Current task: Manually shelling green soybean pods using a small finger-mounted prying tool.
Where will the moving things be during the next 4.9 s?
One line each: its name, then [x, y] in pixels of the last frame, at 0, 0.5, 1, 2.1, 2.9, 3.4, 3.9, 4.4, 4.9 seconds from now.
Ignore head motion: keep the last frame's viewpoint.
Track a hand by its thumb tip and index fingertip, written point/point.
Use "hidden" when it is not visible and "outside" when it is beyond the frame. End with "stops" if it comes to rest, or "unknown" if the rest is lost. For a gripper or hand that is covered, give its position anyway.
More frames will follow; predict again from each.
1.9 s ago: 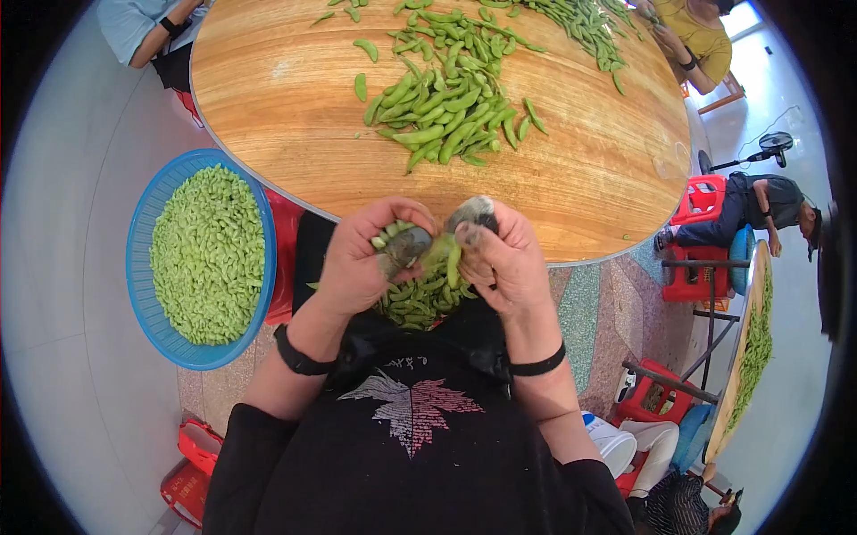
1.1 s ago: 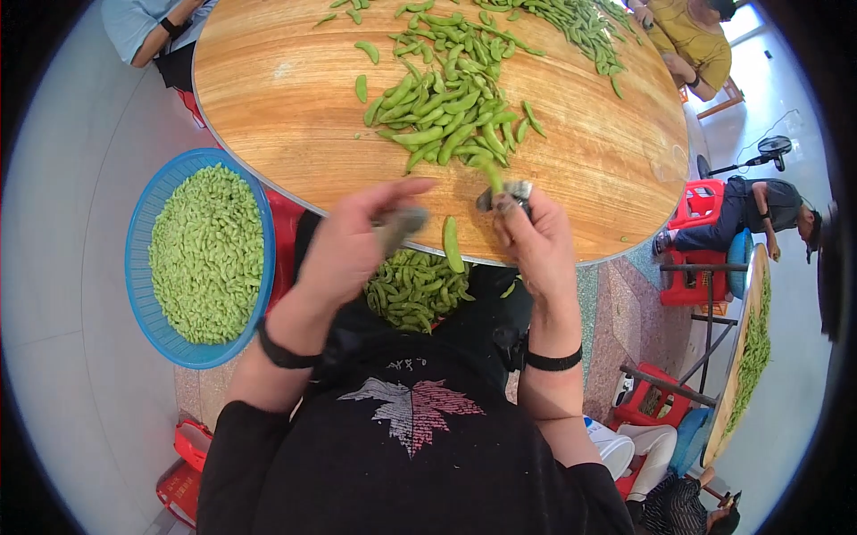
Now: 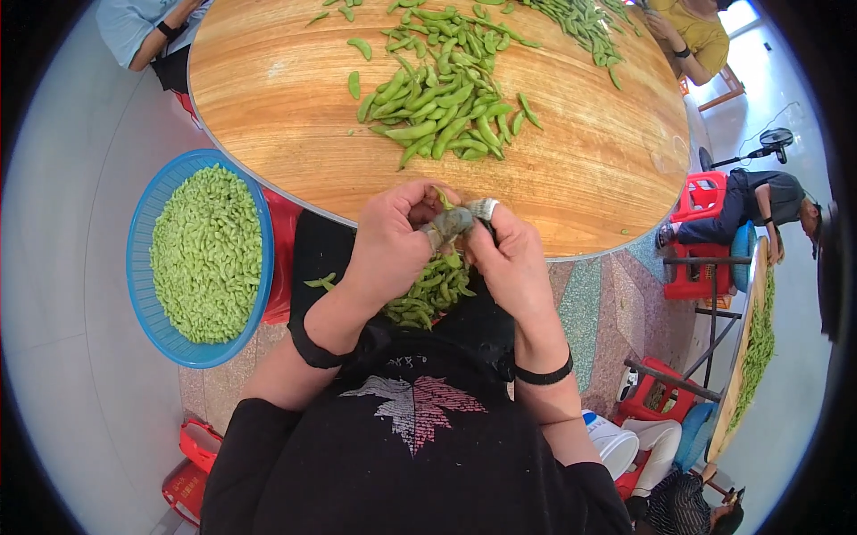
small black prying tool: [485, 230] [491, 153] [516, 240] [478, 243] [490, 222] [498, 209] [511, 204] [505, 211] [479, 240]
green soybean pod: [487, 138] [486, 133] [473, 197] [452, 211] [474, 223] [463, 229] [462, 339] hidden hidden
green soybean pod: hidden hidden hidden [473, 169] [473, 169] [473, 169] [473, 169] [466, 210] [459, 221]
handful of shelled soybeans: hidden hidden hidden hidden [432, 227] [414, 212] [395, 196] [405, 202] [415, 207]
left hand: [463, 220]/[461, 206] [434, 209]/[458, 194] [447, 217]/[461, 180] [460, 213]/[460, 202] [468, 221]/[476, 172] [461, 230]/[463, 207] [423, 199]/[430, 190] [454, 197]/[462, 181] [445, 197]/[460, 189]
right hand: [472, 223]/[467, 233] [494, 160]/[502, 157] [509, 205]/[498, 208] [473, 231]/[467, 251] [498, 197]/[487, 198] [490, 205]/[484, 212] [491, 206]/[501, 198] [483, 205]/[481, 209] [479, 224]/[469, 235]

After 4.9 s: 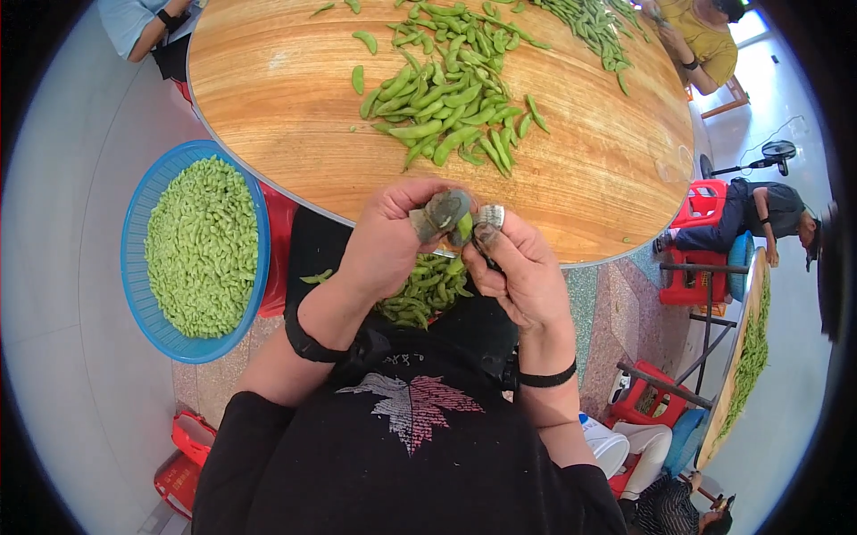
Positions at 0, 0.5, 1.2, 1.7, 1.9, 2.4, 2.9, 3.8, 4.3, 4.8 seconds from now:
small black prying tool: [482, 245] [490, 235] [505, 195] [512, 181] [520, 211] [492, 244] [490, 266] [499, 211] [532, 193] [515, 217]
green soybean pod: [463, 225] [456, 204] [449, 207] hidden hidden hidden hidden hidden hidden hidden
green soybean pod: hidden hidden hidden [485, 158] [476, 195] [463, 209] [462, 233] [473, 192] hidden hidden
green soybean pod: hidden hidden hidden hidden [517, 157] [517, 157] [517, 157] [517, 157] [503, 168] [489, 201]
left hand: [450, 200]/[466, 192] [471, 221]/[461, 206] [444, 217]/[465, 197] [456, 216]/[478, 186] [462, 213]/[483, 184] [459, 192]/[456, 185] [447, 206]/[459, 196] [440, 198]/[456, 170] [474, 213]/[490, 184] [475, 197]/[486, 182]
right hand: [484, 228]/[472, 240] [480, 226]/[473, 236] [489, 189]/[503, 186] [508, 183]/[522, 185] [498, 207]/[504, 214] [493, 217]/[475, 229] [481, 235]/[470, 246] [484, 210]/[480, 215] [525, 191]/[538, 194] [491, 209]/[489, 212]

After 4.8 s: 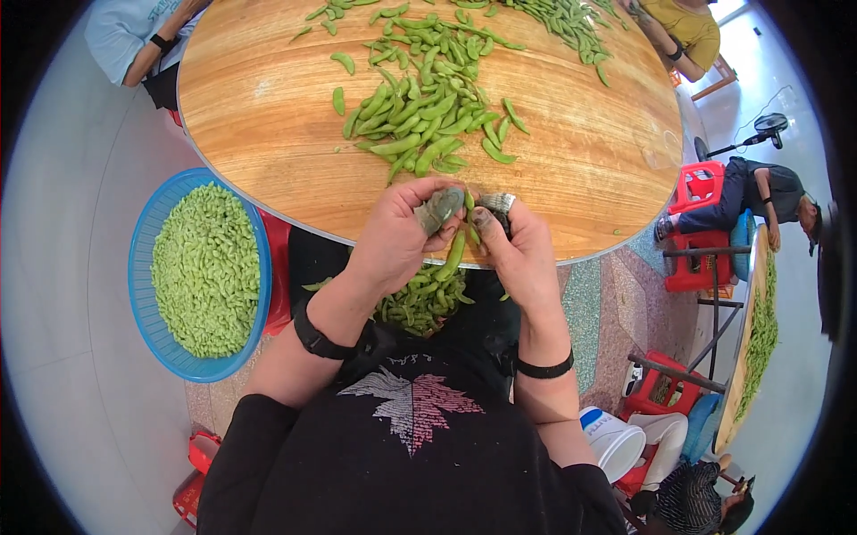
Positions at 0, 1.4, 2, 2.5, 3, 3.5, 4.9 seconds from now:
small black prying tool: [499, 221] [477, 224] [492, 276] [501, 212] [486, 202] [502, 189] [458, 241]
green soybean pod: [470, 207] [448, 201] [466, 263] [458, 235] [456, 313] hidden hidden
green soybean pod: hidden hidden hidden hidden [448, 167] [455, 177] [428, 226]
handful of shelled soybeans: hidden [418, 213] [423, 223] [427, 231] hidden hidden hidden
left hand: [456, 205]/[466, 190] [458, 212]/[461, 186] [455, 247]/[468, 225] [440, 240]/[443, 217] [298, 203]/[309, 191] [295, 218]/[296, 190] [439, 237]/[433, 221]
right hand: [475, 215]/[474, 218] [485, 209]/[473, 212] [485, 209]/[481, 215] [476, 204]/[476, 211] [474, 200]/[471, 195] [484, 189]/[485, 183] [451, 234]/[443, 247]

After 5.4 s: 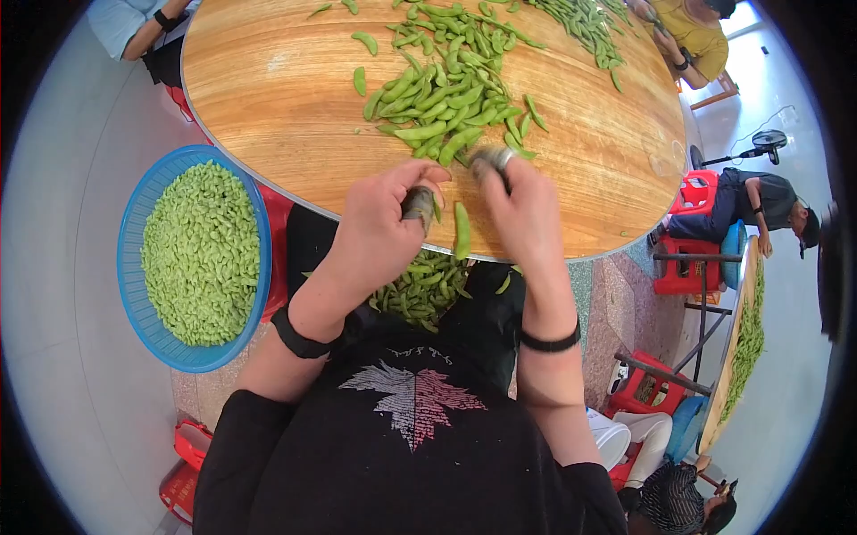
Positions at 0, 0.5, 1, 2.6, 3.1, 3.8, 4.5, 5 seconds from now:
small black prying tool: [495, 174] [501, 205] [481, 255] [503, 221] [469, 253] [471, 255] [495, 221] [499, 197]
green soybean pod: [458, 143] [476, 202] [454, 217] hidden hidden hidden hidden hidden
green soybean pod: hidden [447, 160] [447, 160] [460, 193] [453, 225] [450, 209] [459, 193] [464, 216]
handful of shelled soybeans: hidden hidden hidden hidden [414, 219] [422, 212] [430, 205] [437, 216]
left hand: [423, 205]/[440, 188] [452, 215]/[461, 188] [432, 201]/[433, 188] [439, 222]/[449, 195] [445, 214]/[448, 203] [446, 200]/[453, 186] [470, 212]/[475, 202] [463, 218]/[483, 169]
right hand: [481, 175]/[484, 169] [485, 197]/[478, 200] [479, 223]/[463, 246] [483, 215]/[479, 216] [468, 238]/[452, 249] [471, 227]/[452, 232] [480, 215]/[473, 217] [485, 190]/[473, 196]

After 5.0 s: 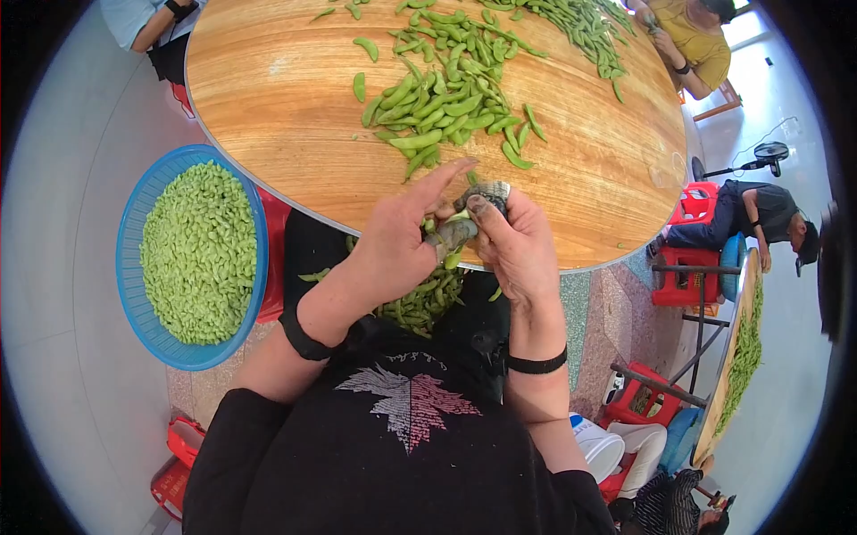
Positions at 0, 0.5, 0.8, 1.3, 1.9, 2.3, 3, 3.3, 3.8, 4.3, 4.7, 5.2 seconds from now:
small black prying tool: [493, 206] [480, 274] [500, 202] [483, 203] [474, 234] [484, 186] [460, 258] [473, 273] [465, 244] [526, 198] [502, 227] [472, 267]
green soybean pod: [457, 225] [450, 239] [451, 243] [439, 239] [432, 286] hidden hidden hidden hidden hidden hidden hidden
green soybean pod: hidden hidden hidden hidden hidden [471, 157] [437, 216] [446, 245] [448, 213] [457, 281] hidden hidden
green soybean pod: [516, 156] [516, 156] [516, 156] [516, 156] [516, 156] [516, 156] [516, 156] [516, 156] [516, 156] [503, 179] [432, 202] [440, 207]
handful of shelled soybeans: [430, 225] hidden hidden hidden hidden hidden [394, 214] [399, 215] [406, 216] hidden hidden hidden
left hand: [456, 227]/[477, 178] [445, 240]/[466, 212] [444, 231]/[466, 199] [435, 210]/[438, 192] [349, 187]/[358, 183] [392, 199]/[405, 182] [437, 213]/[430, 196] [433, 220]/[445, 212] [439, 221]/[451, 207] [446, 265]/[468, 242] [441, 221]/[448, 207] [437, 217]/[439, 205]
right hand: [479, 199]/[468, 205] [481, 201]/[471, 211] [485, 190]/[478, 201] [456, 193]/[455, 206] [449, 211]/[458, 223] [470, 182]/[482, 188] [462, 234]/[453, 256] [466, 239]/[455, 250] [468, 227]/[459, 238] [515, 195]/[525, 201] [493, 224]/[475, 230] [469, 237]/[448, 244]

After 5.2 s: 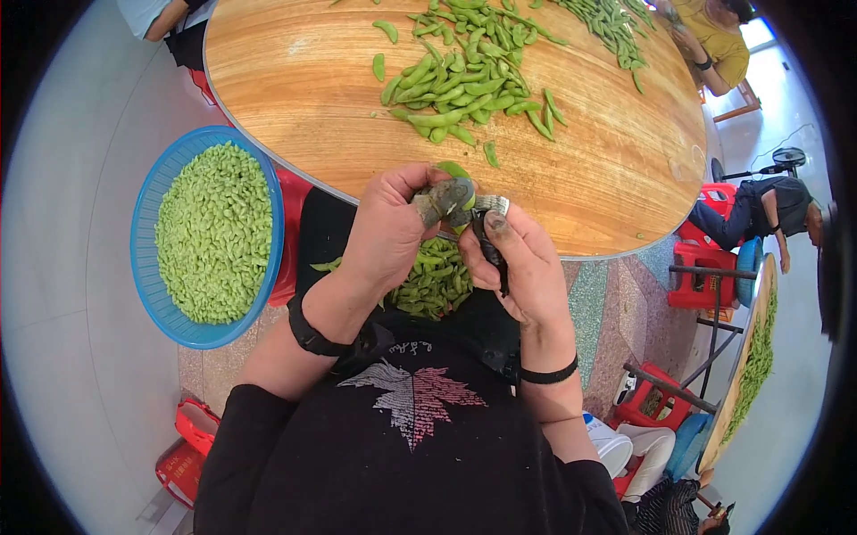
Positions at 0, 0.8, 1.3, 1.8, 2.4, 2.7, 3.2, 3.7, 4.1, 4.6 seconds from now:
small black prying tool: [490, 246] [524, 170] [558, 165] [495, 236] [485, 246] [499, 221] [508, 203] [516, 183] [509, 248] [520, 196]
green soybean pod: [540, 124] [540, 124] [534, 140] [468, 194] [465, 207] [460, 179] [477, 182] [480, 197] [504, 209] [478, 218]
handful of shelled soybeans: hidden hidden [439, 221] [438, 211] [437, 200] [437, 194] [449, 196] [452, 202] [455, 207] [449, 198]
left hand: [456, 193]/[458, 182] [460, 199]/[475, 178] [469, 222]/[487, 187] [457, 185]/[465, 178] [477, 207]/[473, 204] [481, 203]/[471, 182] [480, 196]/[483, 159] [490, 211]/[496, 162] [479, 212]/[487, 183] [476, 208]/[483, 203]
right hand: [487, 216]/[467, 222] [527, 163]/[524, 163] [549, 163]/[561, 163] [506, 207]/[486, 220] [480, 225]/[470, 236] [485, 212]/[483, 212] [509, 172]/[497, 182] [501, 178]/[497, 175] [512, 173]/[508, 175] [494, 183]/[496, 184]

